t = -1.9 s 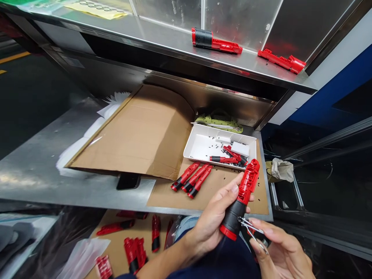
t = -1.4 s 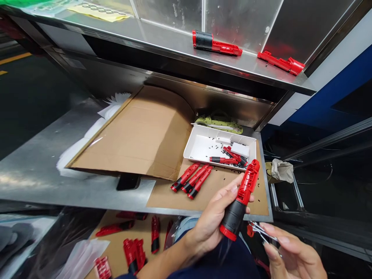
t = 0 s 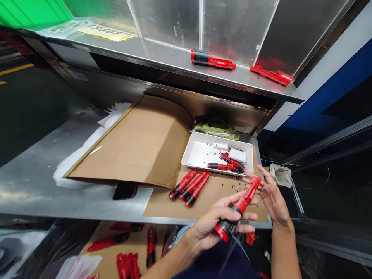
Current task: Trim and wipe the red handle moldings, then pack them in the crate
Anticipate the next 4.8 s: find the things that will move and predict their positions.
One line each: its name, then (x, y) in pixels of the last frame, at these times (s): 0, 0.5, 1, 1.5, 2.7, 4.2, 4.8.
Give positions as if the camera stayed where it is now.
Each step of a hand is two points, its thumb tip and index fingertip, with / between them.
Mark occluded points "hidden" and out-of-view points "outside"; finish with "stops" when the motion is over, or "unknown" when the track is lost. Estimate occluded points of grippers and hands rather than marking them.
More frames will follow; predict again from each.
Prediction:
red and black handle molding: (239, 208) (231, 186) (225, 212) (228, 211) (228, 212) (233, 226) (234, 228)
right hand: (269, 182)/(256, 169) (247, 202)/(239, 201) (248, 202)/(245, 198) (247, 203)/(248, 205) (257, 199)/(252, 195) (251, 224)/(251, 214) (250, 227)/(253, 225)

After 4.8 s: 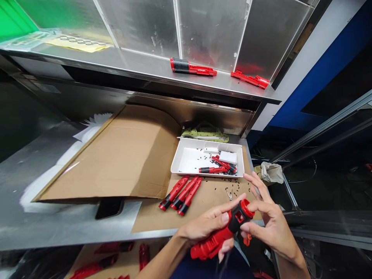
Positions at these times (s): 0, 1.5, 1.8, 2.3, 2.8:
red and black handle molding: (223, 230) (238, 222) (238, 219) (226, 232) (210, 213)
left hand: (229, 217)/(243, 197) (241, 228)/(249, 200) (239, 222)/(245, 197) (230, 221)/(245, 199) (221, 184)/(225, 185)
right hand: (238, 227)/(241, 224) (250, 223)/(251, 230) (255, 216)/(250, 218) (254, 227)/(252, 217) (277, 198)/(275, 193)

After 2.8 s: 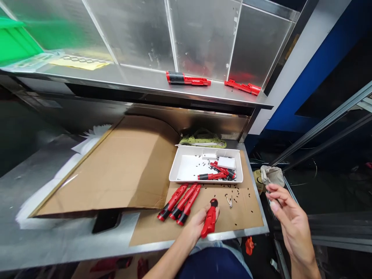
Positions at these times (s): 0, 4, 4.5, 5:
red and black handle molding: (210, 219) (197, 201) stops

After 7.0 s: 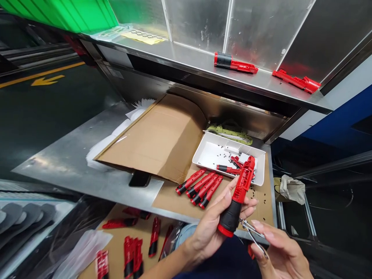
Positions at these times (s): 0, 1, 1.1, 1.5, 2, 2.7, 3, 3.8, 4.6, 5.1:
red and black handle molding: (238, 197) (243, 203) (243, 202) (245, 203) (244, 206) (247, 205) (249, 207) stops
metal nail clipper: (254, 234) (251, 240) (251, 239) (253, 238) (276, 251) (256, 241) (263, 246) (258, 241) (262, 245) (259, 243)
left hand: (234, 190)/(243, 179) (238, 199)/(244, 183) (239, 199)/(243, 183) (241, 199)/(245, 184) (241, 197)/(251, 186) (244, 198)/(250, 186) (245, 198)/(253, 186) (248, 198)/(254, 186) (248, 200)/(254, 187) (250, 201)/(252, 187)
right hand: (253, 243)/(262, 236) (254, 248)/(261, 246) (253, 248)/(260, 246) (254, 247)/(259, 246) (275, 268)/(283, 265) (255, 248)/(262, 247) (266, 256)/(275, 256) (258, 249)/(264, 249) (264, 258)/(269, 255) (258, 252)/(263, 253)

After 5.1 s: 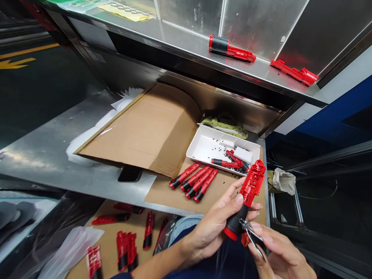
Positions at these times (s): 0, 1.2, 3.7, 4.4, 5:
metal nail clipper: (253, 235) (253, 233) hidden (249, 186) (249, 186)
left hand: (245, 195)/(247, 181) (244, 192)/(249, 180) (236, 184)/(252, 184) (253, 247)/(261, 186) (246, 256)/(256, 184)
right hand: (253, 244)/(257, 244) (253, 241)/(259, 240) (264, 178)/(260, 171) (270, 171)/(263, 163) (272, 169)/(266, 164)

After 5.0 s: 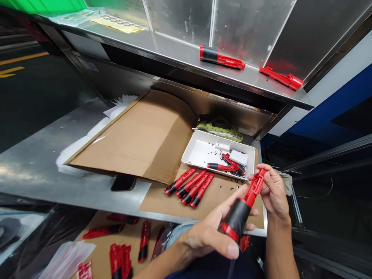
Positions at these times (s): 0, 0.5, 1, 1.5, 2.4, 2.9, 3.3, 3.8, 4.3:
red and black handle molding: (245, 205) (210, 207) (218, 220) (221, 220) (225, 218) (223, 215) (218, 216) (224, 218) (225, 218)
left hand: (237, 260)/(248, 187) (214, 174)/(233, 176) (232, 190)/(242, 193) (237, 194)/(240, 186) (240, 194)/(243, 186) (237, 190)/(239, 184) (230, 192)/(242, 187) (240, 204)/(248, 192) (241, 201)/(247, 191)
right hand: (264, 171)/(258, 167) (247, 202)/(241, 199) (241, 200)/(238, 195) (240, 206)/(241, 207) (244, 204)/(246, 205) (244, 195)/(242, 189) (262, 188)/(259, 195) (235, 226)/(236, 220) (239, 211)/(243, 214)

